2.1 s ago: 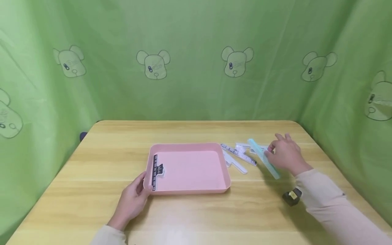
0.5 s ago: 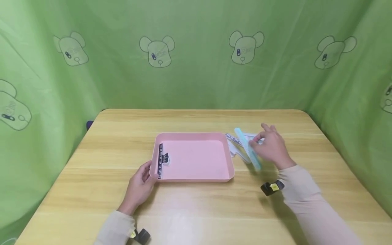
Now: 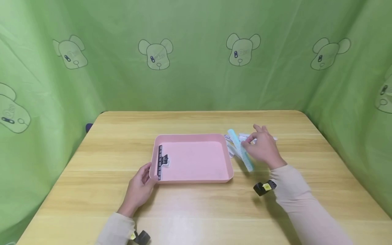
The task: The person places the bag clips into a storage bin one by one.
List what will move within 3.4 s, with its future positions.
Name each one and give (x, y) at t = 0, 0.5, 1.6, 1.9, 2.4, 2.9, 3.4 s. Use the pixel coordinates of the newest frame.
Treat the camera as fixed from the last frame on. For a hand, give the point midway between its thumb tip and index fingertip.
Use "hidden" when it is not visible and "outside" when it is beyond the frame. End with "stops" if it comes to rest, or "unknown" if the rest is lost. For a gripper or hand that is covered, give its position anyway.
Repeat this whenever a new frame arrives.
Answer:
light blue bag clip: (241, 150) (236, 151) (227, 149) (226, 149) (221, 149) (216, 150) (212, 152)
right hand: (254, 144) (248, 143) (240, 142) (238, 142) (233, 143) (229, 143) (225, 145)

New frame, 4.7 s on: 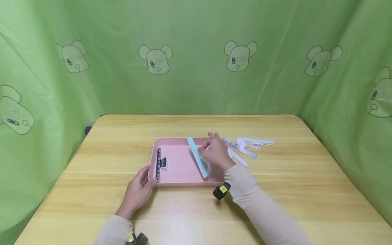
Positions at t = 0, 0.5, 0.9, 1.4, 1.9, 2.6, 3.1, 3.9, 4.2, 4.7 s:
light blue bag clip: (198, 157) (193, 159) (188, 160) (185, 160) (182, 162) (182, 164) (178, 164) (175, 164) stops
right hand: (211, 150) (206, 152) (201, 152) (198, 153) (195, 154) (196, 157) (194, 159) (193, 161) stops

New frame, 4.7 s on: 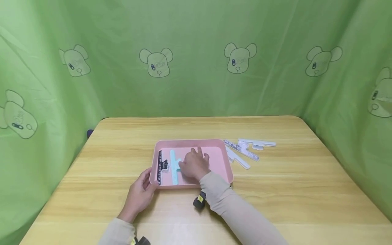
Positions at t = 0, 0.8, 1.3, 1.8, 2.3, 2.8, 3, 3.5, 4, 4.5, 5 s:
right hand: (192, 165) (200, 157) (209, 153) (218, 149) (227, 146) (235, 143) (239, 143) (244, 143) (249, 142) (252, 142) (253, 142)

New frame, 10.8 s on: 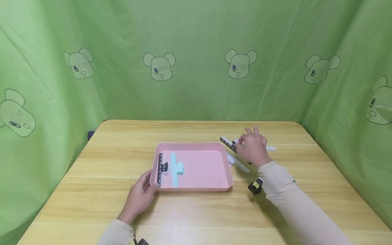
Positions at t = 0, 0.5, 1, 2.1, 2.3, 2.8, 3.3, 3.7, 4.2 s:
black patterned bag clip: (234, 149) (232, 148) (230, 148) (227, 148) (225, 149) (221, 148) (219, 150) (218, 151) (215, 152)
right hand: (247, 145) (244, 143) (241, 142) (238, 142) (236, 143) (232, 143) (231, 144) (228, 145) (226, 146)

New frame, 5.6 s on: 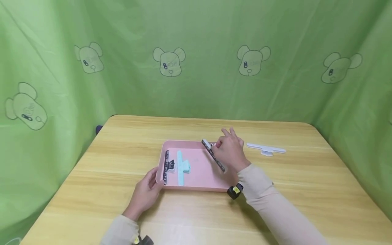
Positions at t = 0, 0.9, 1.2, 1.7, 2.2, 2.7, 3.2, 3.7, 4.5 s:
black patterned bag clip: (214, 155) (209, 157) (208, 157) (206, 158) (204, 159) (202, 162) (200, 165) stops

